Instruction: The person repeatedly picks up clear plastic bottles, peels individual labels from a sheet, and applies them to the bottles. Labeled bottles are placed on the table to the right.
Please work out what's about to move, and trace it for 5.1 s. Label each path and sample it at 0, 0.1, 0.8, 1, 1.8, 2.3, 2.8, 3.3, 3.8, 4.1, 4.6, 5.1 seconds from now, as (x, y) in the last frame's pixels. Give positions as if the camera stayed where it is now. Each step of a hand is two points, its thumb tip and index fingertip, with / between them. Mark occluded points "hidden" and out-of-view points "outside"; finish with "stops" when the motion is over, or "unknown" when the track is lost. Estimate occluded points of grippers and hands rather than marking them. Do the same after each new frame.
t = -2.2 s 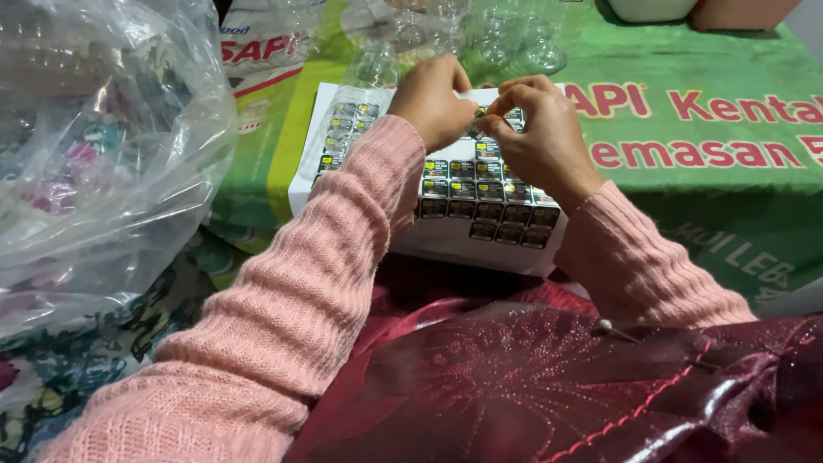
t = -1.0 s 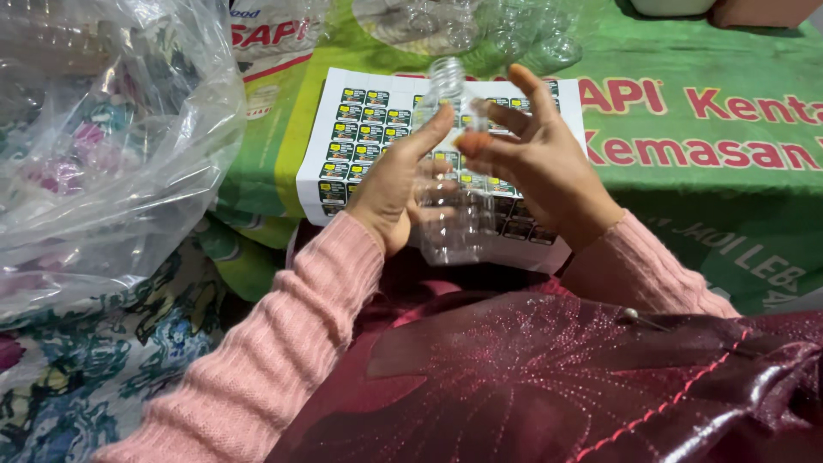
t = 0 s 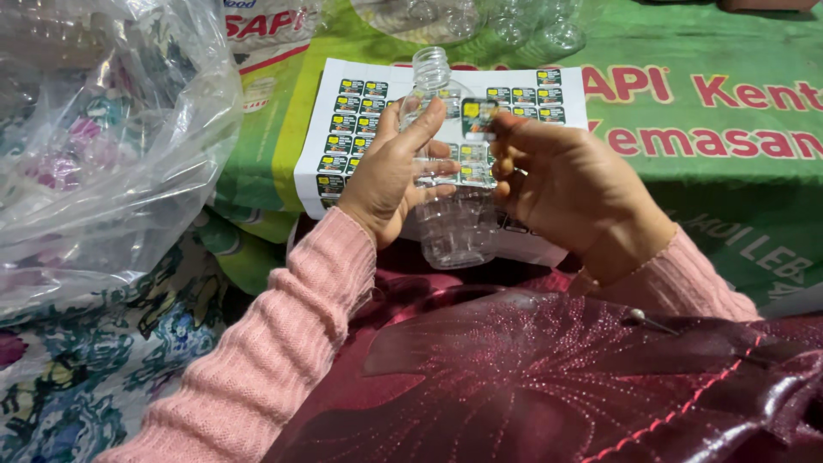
clear plastic bottle: (446, 165) (448, 166) (444, 169) (445, 168) (444, 169) (437, 167) (433, 167) (405, 147) (433, 169) (433, 170) (429, 161) (514, 87)
small black and yellow label: (478, 117) (469, 126) (458, 139) (459, 139) (458, 141) (452, 142) (450, 145) (417, 116) (440, 136) (438, 138) (432, 125) (527, 71)
left hand: (437, 107)/(427, 101) (438, 107)/(433, 102) (425, 100)/(432, 102) (429, 103)/(434, 103) (457, 129)/(427, 102) (451, 125)/(422, 94) (450, 131)/(418, 95) (408, 100)/(386, 87) (419, 104)/(419, 104) (418, 102)/(420, 104) (413, 92)/(408, 98) (455, 55)/(448, 45)
right hand: (510, 122)/(494, 119) (502, 130)/(485, 129) (492, 144)/(476, 141) (493, 146)/(474, 141) (490, 151)/(474, 147) (481, 154)/(465, 152) (483, 155)/(467, 154) (484, 161)/(474, 160) (434, 175)/(441, 109) (432, 183)/(439, 129) (446, 174)/(485, 112) (485, 148)/(537, 87)

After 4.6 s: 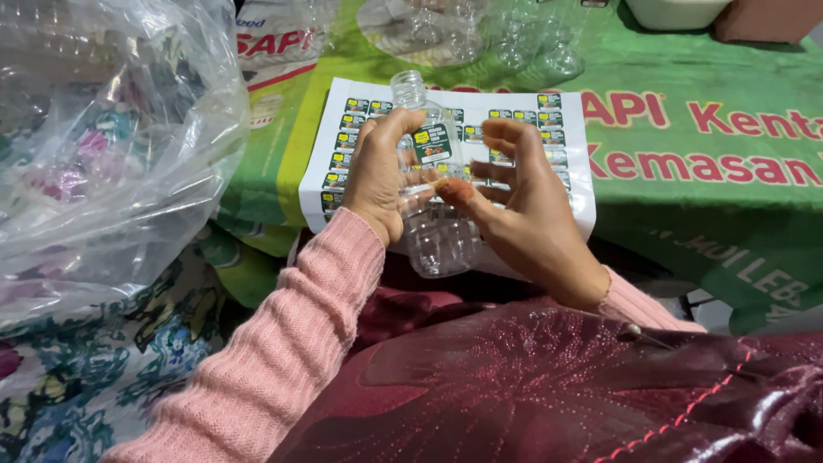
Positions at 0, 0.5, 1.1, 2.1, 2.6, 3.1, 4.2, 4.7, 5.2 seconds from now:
clear plastic bottle: (428, 177) (510, 108) (621, 56) (637, 37) stops
clear plastic bottle: (309, 19) (309, 19) (309, 19) (309, 19) (309, 19) (309, 19) outside outside outside
white sheet of labels: (445, 180) (445, 180) (445, 180) (445, 180) (445, 180) (421, 168) (395, 165) (391, 170) (391, 170)
small black and yellow label: (432, 143) (522, 93) (623, 45) (645, 19) (642, 29) stops
left hand: (414, 112)/(408, 116) (453, 77)/(446, 67) (508, 140)/(497, 110) (538, 125)/(521, 96) (459, 94)/(453, 76) (335, 100)/(327, 91) (322, 16)/outside (327, 5)/outside (320, 36)/(273, 36)
right hand: (445, 190)/(482, 131) (482, 165)/(531, 107) (570, 89)/(637, 59) (593, 62)/(680, 27) (491, 110)/(488, 95) (356, 136)/(356, 118) (329, 78)/(340, 67) (326, 76)/(338, 66) (333, 86)/(338, 59)

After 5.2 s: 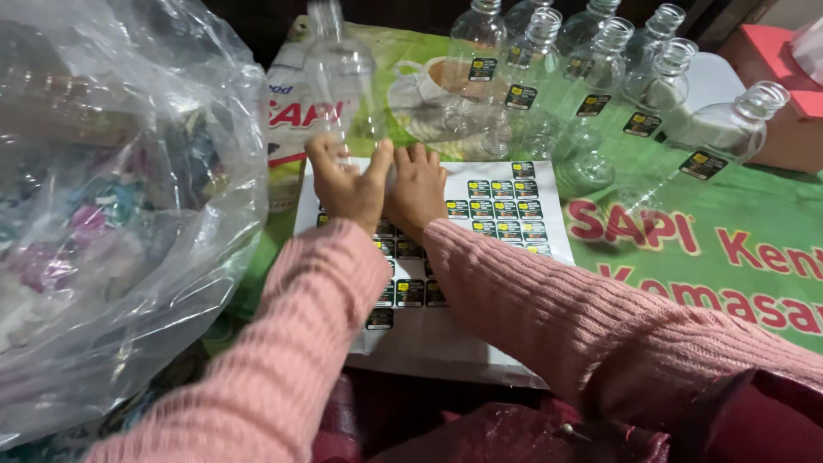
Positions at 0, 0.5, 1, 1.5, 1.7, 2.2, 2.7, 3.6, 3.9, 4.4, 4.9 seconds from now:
clear plastic bottle: (343, 96) (345, 127) (378, 143) (503, 136) (520, 153) (517, 155) stops
white sheet of labels: (428, 264) (428, 264) (447, 289) (461, 281) stops
small black and yellow label: (523, 170) (523, 170) (523, 170) (523, 170) (523, 170) (570, 212) stops
left hand: (386, 143)/(338, 138) (390, 176)/(343, 179) (416, 210)/(368, 204) (538, 214)/(483, 192) (554, 228)/(502, 206) (551, 226)/(502, 205) stops
right hand: (385, 180)/(393, 157) (409, 176)/(407, 166) (437, 218)/(439, 204) (572, 245)/(605, 229) (576, 243)/(598, 225) (575, 240)/(592, 217) (572, 240)/(591, 224) (573, 240)/(594, 225) (572, 242)/(589, 233) (572, 241)/(596, 220) (573, 240)/(588, 226)

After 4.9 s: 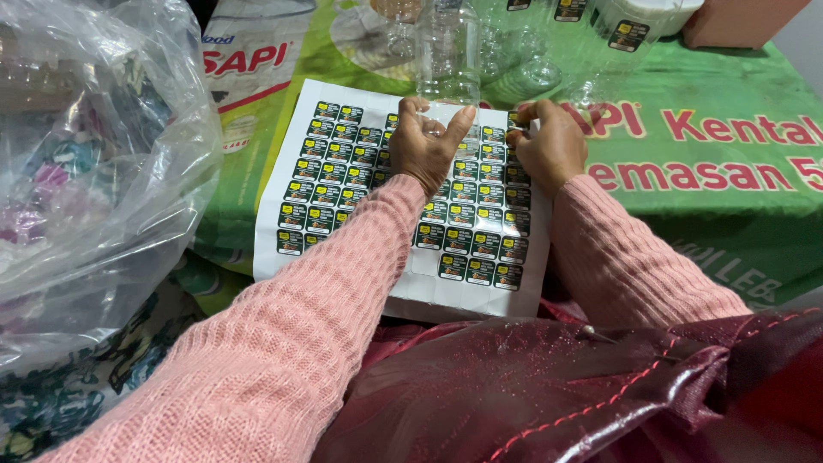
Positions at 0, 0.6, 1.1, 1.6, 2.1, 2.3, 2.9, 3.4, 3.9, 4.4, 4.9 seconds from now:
clear plastic bottle: (447, 60) (449, 58) (443, 71) (471, 121) (434, 117) (459, 129) (443, 124) (429, 130) (417, 161) (404, 183) (406, 189)
small black and yellow label: (521, 120) (536, 105) (550, 95) (512, 154) (498, 154) (492, 154) (473, 154) (504, 113) (486, 117) (474, 117) (490, 104)
left hand: (472, 112)/(431, 105) (472, 111)/(430, 105) (443, 103)/(437, 102) (433, 178)/(469, 168) (403, 169)/(426, 150) (415, 178)/(444, 167) (408, 175)/(436, 158) (421, 177)/(430, 164) (432, 139)/(388, 134) (414, 116)/(392, 147) (421, 172)/(393, 135)
right hand: (509, 134)/(523, 118) (542, 106)/(550, 95) (552, 113)/(569, 69) (481, 185)/(486, 139) (475, 186)/(477, 154) (477, 181)/(477, 151) (471, 164)/(465, 170) (514, 127)/(511, 123) (468, 157)/(482, 126) (455, 189)/(475, 137) (488, 149)/(495, 119)

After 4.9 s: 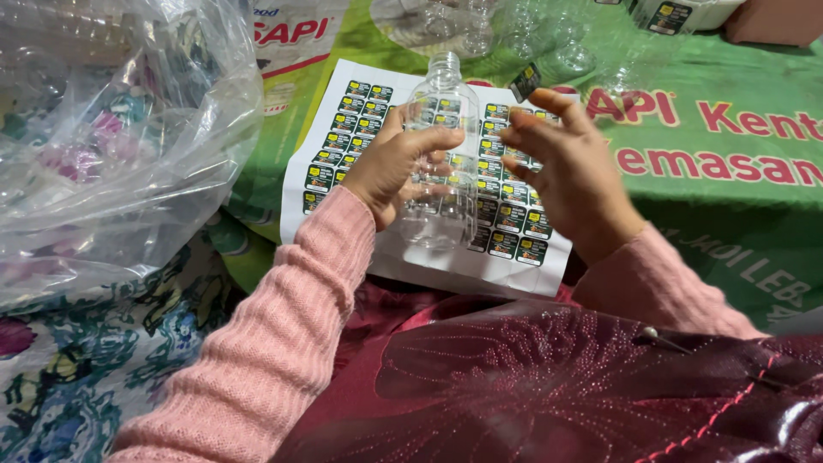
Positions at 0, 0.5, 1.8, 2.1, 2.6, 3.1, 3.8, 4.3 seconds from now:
clear plastic bottle: (440, 157) (453, 157) (458, 165) (457, 165) (451, 167) (430, 143) (439, 156) (436, 159)
small black and yellow label: (525, 82) (478, 121) (471, 133) (472, 134) (466, 137) (440, 111) (450, 125) (442, 121)
left hand: (458, 137)/(430, 107) (448, 120)/(440, 101) (448, 101)/(448, 113) (464, 116)/(446, 108) (464, 122)/(441, 108) (435, 95)/(409, 86) (430, 91)/(427, 97) (422, 90)/(420, 102)
right hand: (523, 119)/(530, 94) (508, 122)/(488, 121) (499, 132)/(489, 134) (501, 130)/(490, 134) (495, 134)/(484, 138) (494, 146)/(479, 149) (446, 165)/(447, 105) (453, 167)/(451, 144)

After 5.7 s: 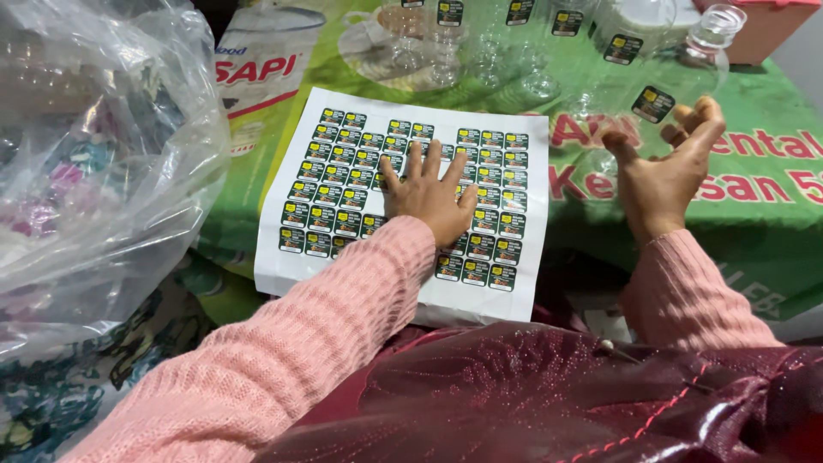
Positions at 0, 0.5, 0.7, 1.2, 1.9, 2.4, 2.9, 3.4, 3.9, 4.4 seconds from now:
clear plastic bottle: (616, 57) (616, 57) (616, 57) (618, 39) (613, 43) (612, 36) (613, 36) (608, 45) stops
clear plastic bottle: (649, 109) (651, 83) (653, 78) (655, 72) (737, 28) (651, 0) (624, 0) (606, 8) stops
white sheet of labels: (409, 199) (400, 196) (393, 187) (393, 187) (393, 187) (393, 187) (393, 187) (393, 187) (405, 202) (403, 203)
small black and yellow label: (622, 49) (622, 49) (622, 49) (632, 28) (622, 33) stops
small black and yellow label: (653, 104) (654, 72) (654, 70) (643, 71) (736, 16) (675, 1) outside outside stops
left hand: (472, 189)/(461, 151) (496, 172)/(480, 136) (543, 163)/(531, 119) (583, 126)/(561, 83) (603, 107)/(569, 62) (600, 90)/(566, 59) (599, 84)/(568, 61) (589, 85)/(571, 66) (427, 150)/(408, 126) (396, 182)/(363, 153)
right hand: (606, 136)/(694, 103) (609, 116)/(703, 75) (607, 118)/(683, 98) (607, 124)/(678, 103) (661, 78)/(729, 69) (611, 54)/(668, 21) (614, 48)/(628, 22) (663, 51)/(678, 29) (460, 143)/(469, 117) (415, 187)/(418, 151)

